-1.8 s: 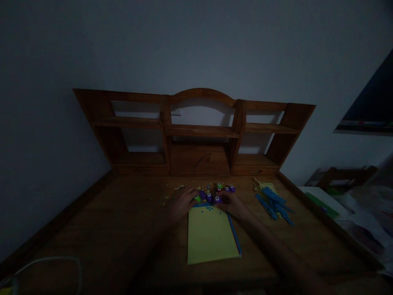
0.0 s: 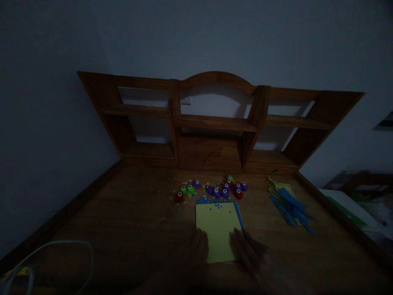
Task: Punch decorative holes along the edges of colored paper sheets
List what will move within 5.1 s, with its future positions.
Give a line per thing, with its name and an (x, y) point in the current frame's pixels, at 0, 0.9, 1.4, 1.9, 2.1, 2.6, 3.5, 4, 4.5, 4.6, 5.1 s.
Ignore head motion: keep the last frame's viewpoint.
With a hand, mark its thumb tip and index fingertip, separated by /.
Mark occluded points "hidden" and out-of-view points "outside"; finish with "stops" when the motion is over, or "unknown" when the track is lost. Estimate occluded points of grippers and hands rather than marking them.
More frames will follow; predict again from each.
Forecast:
stack of colored paper sheets: (219, 231) (218, 227) (218, 226) (219, 227) (219, 227) (218, 227) (238, 180) (271, 168) (284, 189) (283, 190) (285, 195)
purple craft punch: (210, 189) (210, 189) (210, 189) (210, 189) (210, 189) (210, 189) (210, 189) (210, 189) (212, 180) (209, 169) hidden
left hand: (203, 260)/(209, 242) (209, 253)/(215, 241) (201, 244)/(207, 239) (199, 243)/(206, 242) (200, 244)/(205, 244) (208, 261)/(208, 247) (177, 227)/(182, 213) (212, 196)/(210, 185) (214, 185)/(217, 181) (210, 176)/(215, 171) (217, 195)/(222, 187)
right hand: (242, 259)/(231, 239) (242, 245)/(231, 231) (236, 254)/(228, 231) (241, 247)/(224, 231) (239, 251)/(223, 230) (234, 248)/(223, 231) (253, 177)/(252, 177) (286, 165)/(282, 163) (304, 189)/(298, 182) (303, 191)/(298, 185) (309, 197)/(304, 194)

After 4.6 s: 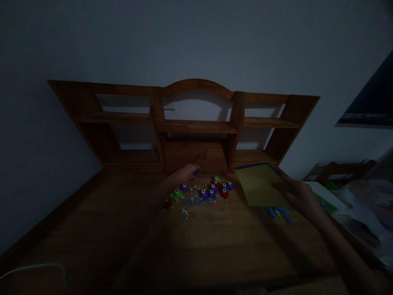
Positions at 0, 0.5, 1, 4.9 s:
stack of colored paper sheets: (263, 185) (265, 189) (267, 191) (280, 202)
purple craft punch: (204, 194) (204, 194) (204, 175) hidden
left hand: (197, 179)/(202, 174) (204, 197)/(208, 189) (206, 177)/(206, 174) unknown
right hand: (277, 185)/(274, 180) (281, 190)/(279, 187) (283, 191)/(281, 188) (297, 206)/(294, 202)

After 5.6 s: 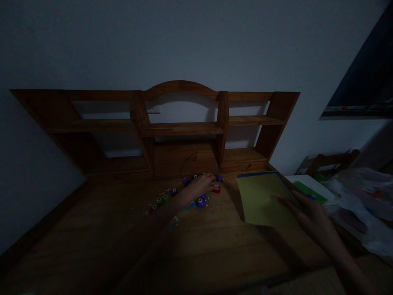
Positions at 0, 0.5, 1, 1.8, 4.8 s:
stack of colored paper sheets: (267, 200) (259, 197) (261, 198) (255, 197) (130, 217)
purple craft punch: (201, 202) (201, 202) (196, 189) (168, 188) (168, 188)
left hand: (217, 189)/(217, 184) (202, 207)/(210, 195) (198, 196)/(203, 189) (176, 196)/(177, 188) unknown
right hand: (282, 200)/(280, 193) (273, 198)/(271, 191) (275, 197)/(273, 190) (268, 198)/(265, 190) (146, 204)/(140, 199)

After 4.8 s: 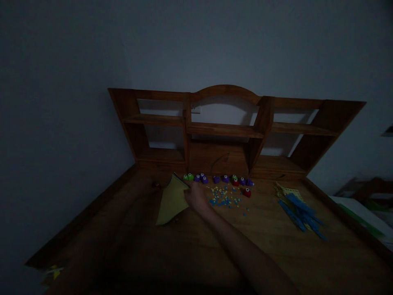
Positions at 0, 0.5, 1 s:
stack of colored paper sheets: (174, 200) (248, 214) (198, 217)
right hand: (187, 192)/(181, 186) (263, 207)/(252, 200) (212, 206)/(206, 205)

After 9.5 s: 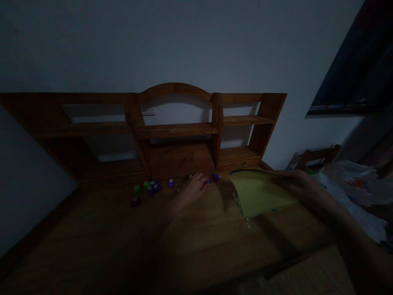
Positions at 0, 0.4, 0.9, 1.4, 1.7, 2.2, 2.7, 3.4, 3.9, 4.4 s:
stack of colored paper sheets: (261, 192) (294, 181) (325, 199) (311, 216) (252, 214) (263, 180) (208, 204) (193, 225) (191, 234) (192, 233)
left hand: (208, 184)/(210, 182) (237, 232)/(232, 192) (247, 209)/(249, 195) (229, 183)/(231, 187) (214, 173)/(224, 184) (197, 185)/(199, 194) (151, 208)/(152, 210) (161, 241)/(165, 230) (178, 239)/(183, 237) (176, 228)/(178, 216)
right hand: (275, 182)/(271, 178) (312, 185)/(308, 181) (348, 204)/(342, 198) (329, 214)/(322, 210) (264, 199)/(254, 195) (275, 173)/(268, 173) (221, 192)/(219, 192) (199, 251)/(188, 236) (197, 239)/(195, 246) (199, 227)/(203, 237)

